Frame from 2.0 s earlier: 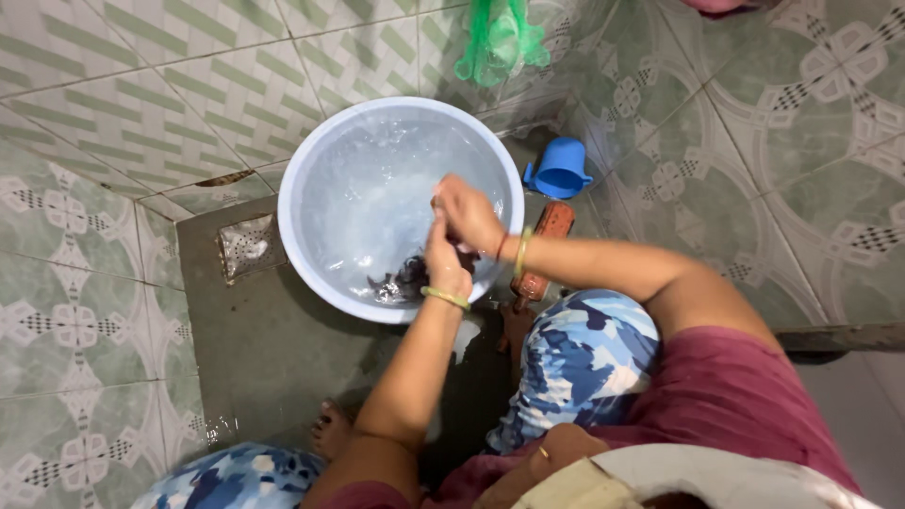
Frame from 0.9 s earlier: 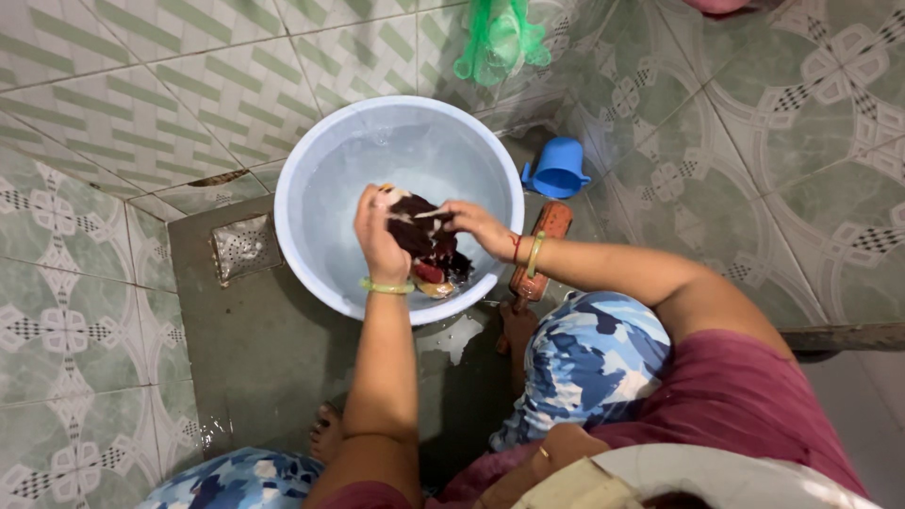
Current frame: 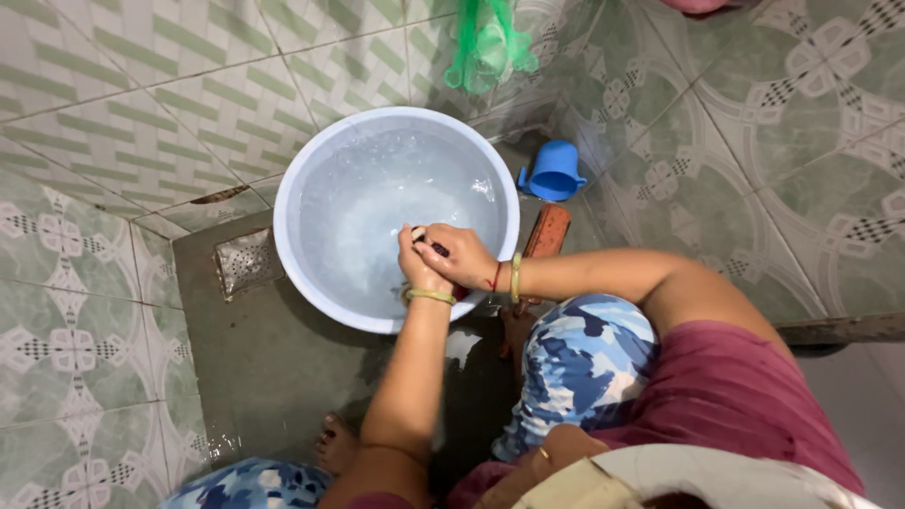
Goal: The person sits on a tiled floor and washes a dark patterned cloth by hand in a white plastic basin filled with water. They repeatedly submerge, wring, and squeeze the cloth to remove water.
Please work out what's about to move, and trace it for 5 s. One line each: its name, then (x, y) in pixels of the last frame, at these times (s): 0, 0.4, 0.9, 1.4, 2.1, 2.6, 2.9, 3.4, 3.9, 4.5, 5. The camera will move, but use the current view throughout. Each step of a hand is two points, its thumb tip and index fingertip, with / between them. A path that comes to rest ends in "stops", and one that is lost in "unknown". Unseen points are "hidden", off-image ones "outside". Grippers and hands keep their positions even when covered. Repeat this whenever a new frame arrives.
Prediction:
dark patterned cloth: (436, 250) (428, 266) (429, 275) (442, 267) (445, 265) (442, 267) (450, 257) (437, 269) (433, 210) (438, 242) (433, 246)
left hand: (401, 220)/(424, 225) (407, 229)/(422, 226) (429, 237)/(448, 232) (434, 231)/(453, 225) (439, 239)/(456, 228) (425, 229)/(440, 221) (442, 237)/(455, 225) (422, 230)/(440, 219) (402, 204)/(392, 206) (438, 231)/(418, 227) (436, 224)/(424, 213)
right hand: (423, 242)/(430, 241) (423, 232)/(435, 240) (431, 211)/(439, 227) (433, 207)/(444, 219) (434, 206)/(443, 223) (431, 215)/(438, 226) (440, 202)/(447, 219) (431, 220)/(442, 229) (465, 156)/(464, 178) (450, 194)/(438, 192) (451, 224)/(435, 203)

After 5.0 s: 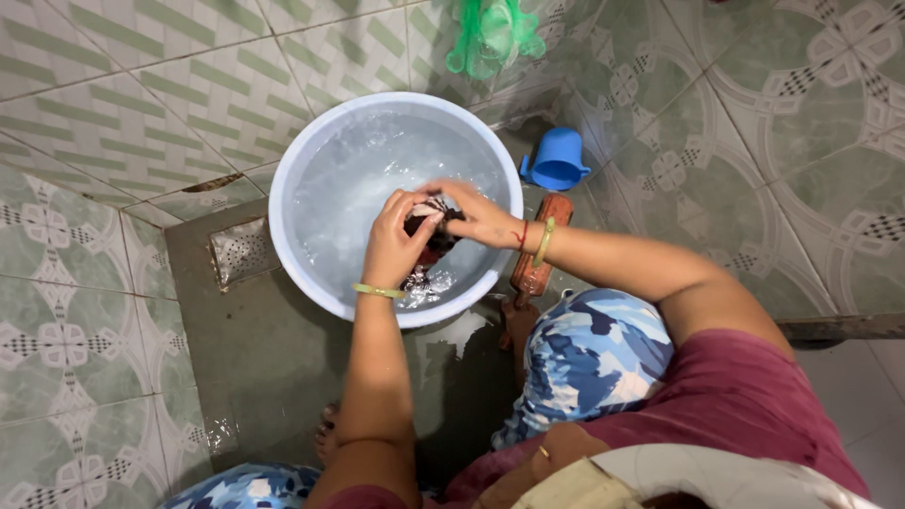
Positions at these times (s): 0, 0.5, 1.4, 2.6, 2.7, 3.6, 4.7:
dark patterned cloth: (434, 238) (438, 228) (442, 226) (427, 244) (425, 244) (423, 265) (399, 251)
left hand: (437, 215)/(425, 204) (403, 198)/(410, 198) (405, 141)/(430, 153) (388, 140)/(416, 144) (368, 131)/(399, 134) (369, 142)/(399, 142) (399, 223)/(380, 192)
right hand: (452, 215)/(436, 194) (456, 178)/(457, 187) (413, 165)/(427, 176) (402, 122)/(411, 140) (388, 141)/(401, 153) (378, 156)/(388, 163) (392, 175)/(389, 171)

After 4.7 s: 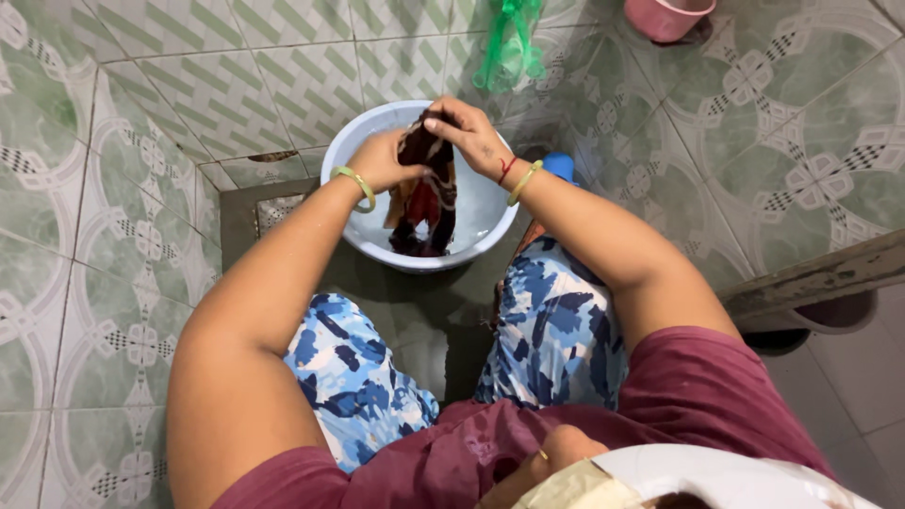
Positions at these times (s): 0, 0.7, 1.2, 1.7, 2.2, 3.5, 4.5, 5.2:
left hand: (427, 173)/(415, 152) (392, 122)/(387, 120) (402, 98)/(427, 111) (393, 107)/(410, 111) (411, 110)/(429, 111) (401, 109)/(418, 113) (414, 111)/(433, 113) (431, 140)/(428, 130)
right hand: (433, 122)/(430, 122) (453, 131)/(462, 117) (410, 112)/(422, 114) (414, 121)/(419, 126) (429, 97)/(433, 111) (415, 112)/(420, 118) (429, 93)/(438, 102) (432, 158)/(415, 128)

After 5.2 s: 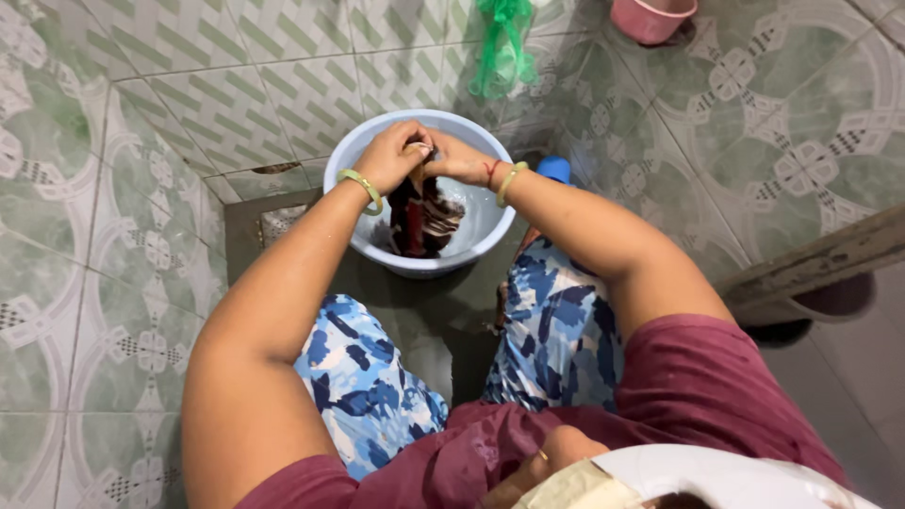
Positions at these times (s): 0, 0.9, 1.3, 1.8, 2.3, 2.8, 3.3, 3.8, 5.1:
dark patterned cloth: (421, 206) (437, 178) (421, 206) (417, 213) (410, 226) (415, 180) (417, 223) (399, 234) (425, 171)
left hand: (423, 151)/(419, 142) (395, 164)/(396, 155) (412, 131)/(427, 125) (399, 128)/(418, 127) (394, 135)/(416, 140) (351, 145)/(352, 144) (381, 216)/(380, 218) (369, 242)/(371, 240) (392, 135)/(400, 128)
right hand: (424, 169)/(407, 140) (469, 97)/(468, 85) (414, 128)/(422, 127) (409, 122)/(417, 132) (395, 142)/(401, 142) (470, 100)/(485, 104) (434, 226)/(436, 194) (406, 262)/(396, 240) (444, 124)/(435, 138)

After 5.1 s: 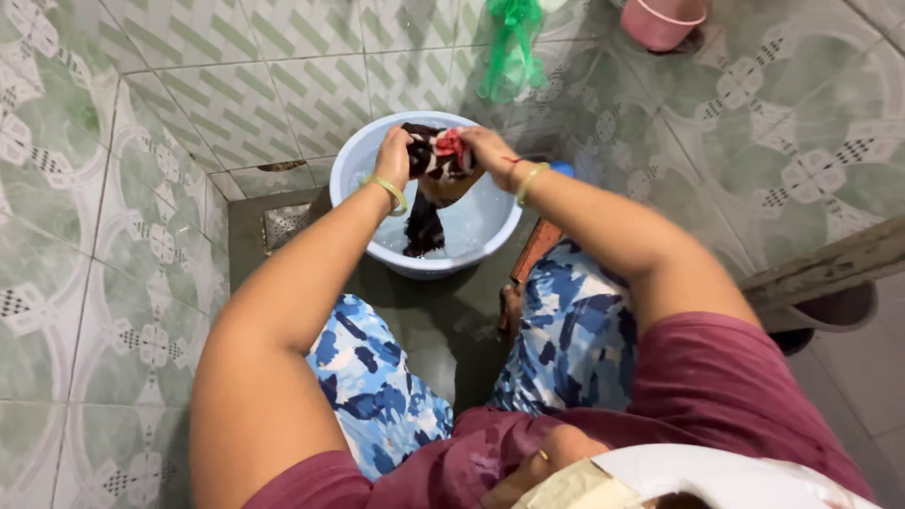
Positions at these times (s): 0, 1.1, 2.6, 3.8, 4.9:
dark patterned cloth: (438, 173) (436, 181) (436, 190) (422, 166) (432, 199)
left hand: (407, 136)/(415, 130) (413, 120)/(430, 131) (374, 182)/(368, 144) (364, 159)/(379, 153) (456, 258)/(458, 242)
right hand: (460, 128)/(450, 141) (437, 124)/(439, 131) (456, 159)/(454, 146) (486, 111)/(475, 102) (472, 202)/(468, 192)

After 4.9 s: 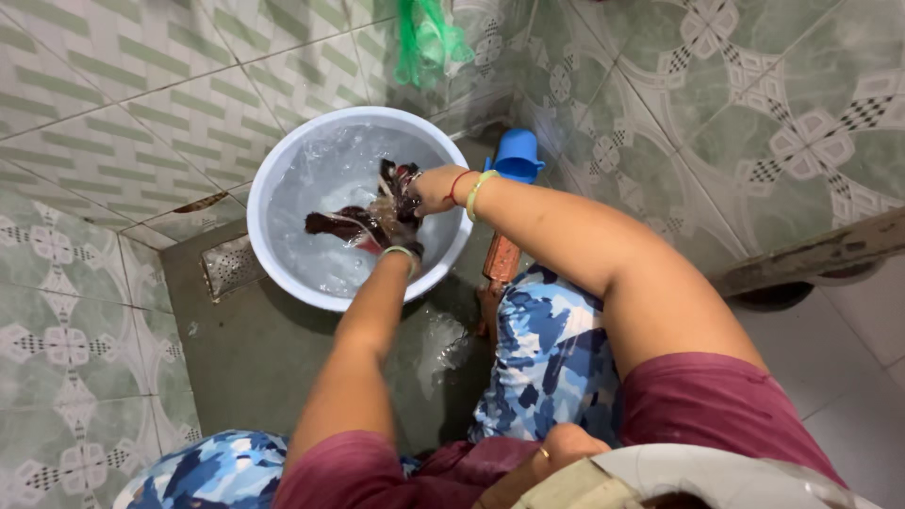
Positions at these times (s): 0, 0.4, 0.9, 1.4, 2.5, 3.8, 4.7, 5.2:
dark patterned cloth: (379, 215) (404, 241) (350, 220) (359, 237) (324, 174) (338, 243) (332, 190) (350, 204)
left hand: (421, 272)/(422, 250) (392, 218)/(394, 204) (294, 203)/(288, 192) (300, 171)/(309, 166) (319, 200)/(318, 191) (342, 203)/(352, 206) (259, 184)/(253, 186) (298, 229)/(292, 195)
right hand: (421, 217)/(416, 202) (427, 238)/(407, 220) (353, 166)/(353, 169) (314, 180)/(317, 174) (340, 134)/(338, 122) (293, 248)/(310, 231) (364, 129)/(384, 123) (373, 96)/(403, 113)

